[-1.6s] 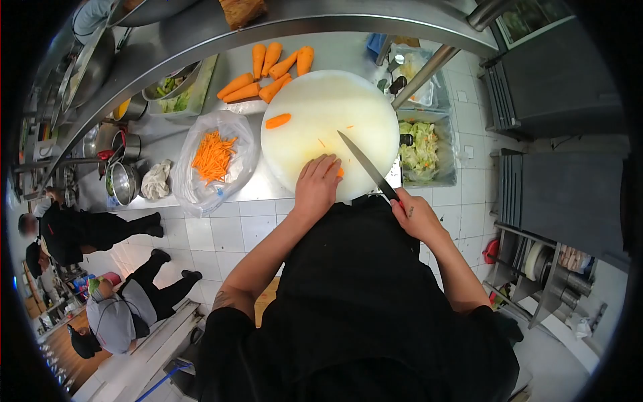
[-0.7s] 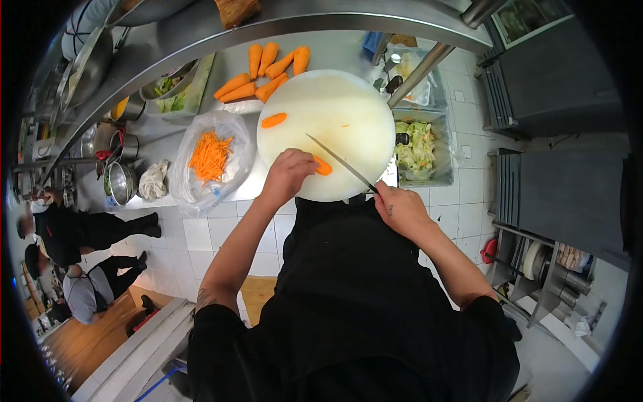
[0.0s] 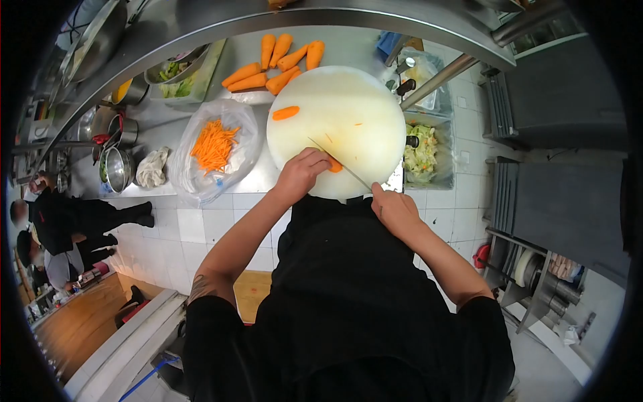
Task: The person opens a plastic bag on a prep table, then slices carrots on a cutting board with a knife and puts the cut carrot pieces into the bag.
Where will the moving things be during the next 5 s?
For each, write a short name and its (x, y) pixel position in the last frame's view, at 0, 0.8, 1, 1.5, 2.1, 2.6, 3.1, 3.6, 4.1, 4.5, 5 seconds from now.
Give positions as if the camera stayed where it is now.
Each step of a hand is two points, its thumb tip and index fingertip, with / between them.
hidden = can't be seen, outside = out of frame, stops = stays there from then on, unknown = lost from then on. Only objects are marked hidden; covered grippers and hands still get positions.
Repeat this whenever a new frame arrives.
red-handled chef's knife: (348, 170) (347, 172) (342, 168) (341, 169) (341, 170) (339, 171) (340, 172) (360, 162) (359, 166) (351, 181) (355, 165)
flat carrot slices: (332, 164) (328, 164) (327, 164) (326, 163) (327, 163) (326, 159) (326, 158) (342, 145) stops
flat carrot slices: (285, 113) (285, 113) (285, 113) (285, 113) (285, 113) (285, 113) (285, 113) (285, 113) (297, 135) (302, 169) (320, 167)
left hand: (318, 169)/(328, 166) (316, 169)/(327, 166) (316, 169)/(327, 167) (316, 169)/(327, 168) (315, 170)/(326, 167) (318, 169)/(327, 167) (316, 168)/(326, 167) (309, 151)/(316, 147) (290, 140)/(298, 127) (294, 174)/(302, 168) (314, 171)/(324, 160)

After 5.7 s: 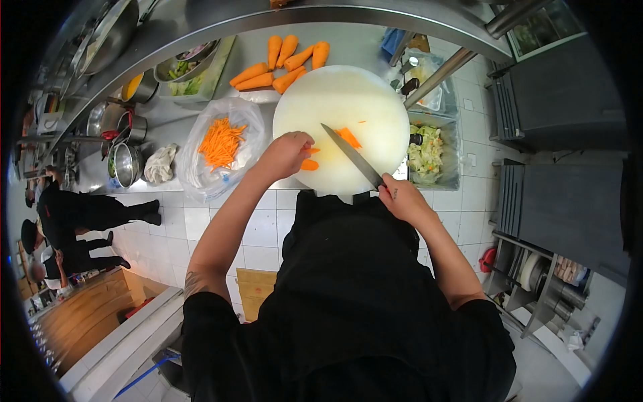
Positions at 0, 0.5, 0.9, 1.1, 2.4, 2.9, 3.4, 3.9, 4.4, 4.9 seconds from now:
red-handled chef's knife: (359, 162) (358, 160) (355, 158) (350, 161) (344, 164) (341, 162) (341, 165) (340, 164) (342, 166) (359, 159)
flat carrot slices: (308, 161) (310, 166) (328, 156) (328, 154) (330, 153) (330, 152) (331, 151) (332, 149) (335, 146) hidden
left hand: (304, 154)/(308, 144) (302, 173)/(310, 159) (317, 158)/(328, 150) (317, 160)/(322, 154) (316, 160)/(324, 159) (315, 160)/(324, 158) (315, 160)/(323, 159) (314, 160)/(322, 158) (315, 159)/(323, 157) (332, 175)/(334, 163)
right hand: (381, 189)/(387, 187) (381, 188)/(388, 187) (378, 189)/(384, 184) (376, 190)/(381, 185) (373, 196)/(375, 191) (372, 194)/(376, 188) (369, 197)/(372, 192) (367, 195)/(371, 189) (366, 191)/(372, 188) (383, 194)/(379, 172)

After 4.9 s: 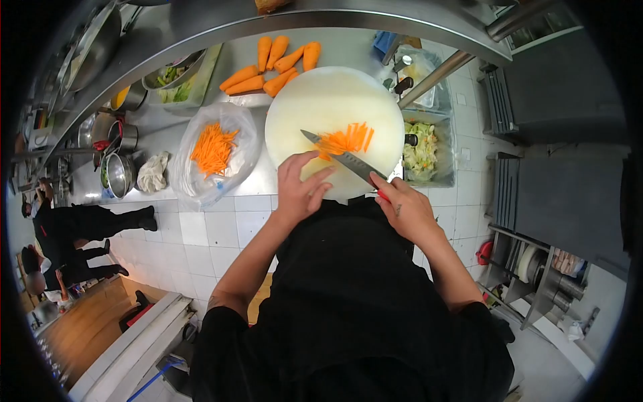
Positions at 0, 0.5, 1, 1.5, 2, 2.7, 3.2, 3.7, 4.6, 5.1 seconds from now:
red-handled chef's knife: (354, 164) (389, 188) (443, 176) (413, 158) (393, 154) (375, 172) (361, 186) (335, 174) (389, 147) (390, 152)
bunch of carrot strips: (345, 140) (345, 140) (345, 153) (330, 146) (213, 126) (212, 146) hidden hidden hidden hidden
few thin carrot strips: hidden hidden hidden hidden (319, 156) (319, 156) (324, 153) (299, 136) hidden hidden
left hand: (327, 181)/(329, 169) (334, 169)/(344, 148) (345, 162)/(353, 147) (331, 149)/(325, 141) (217, 120)/(216, 119) (280, 121)/(279, 116) (323, 164)/(329, 149) (290, 147)/(295, 139) (244, 76)/(248, 66) (245, 83)/(239, 71)
right hand: (380, 199)/(374, 176) (421, 226)/(416, 206) (455, 226)/(459, 205) (434, 203)/(434, 182) (418, 198)/(417, 178) (393, 193)/(398, 202) (378, 205)/(387, 213) (352, 191)/(362, 190) (400, 188)/(403, 177) (402, 192)/(404, 180)

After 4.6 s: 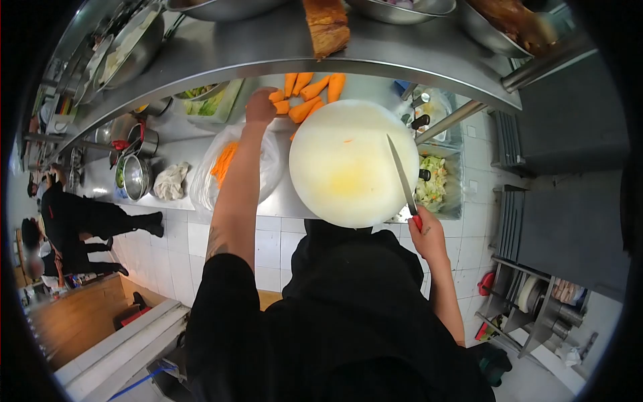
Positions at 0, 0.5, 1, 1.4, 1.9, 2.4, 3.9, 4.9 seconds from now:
red-handled chef's knife: (404, 181) (404, 185) (392, 189) (376, 195) (374, 199) (386, 212) (366, 197) (371, 205)
whole peeled carrot: (271, 97) (267, 100) (341, 187) (339, 187) (335, 185) stops
left hand: (271, 99)/(276, 90) (270, 105)/(265, 93) (340, 203)/(356, 183) (338, 204)/(341, 181) (348, 200)/(355, 194) (343, 201)/(355, 196) stops
right hand: (411, 220)/(415, 210) (412, 224)/(415, 213) (406, 224)/(410, 213) (398, 227)/(398, 216) (398, 231)/(402, 225) (411, 243)/(417, 241) (391, 226)/(396, 223) (397, 237)/(401, 234)

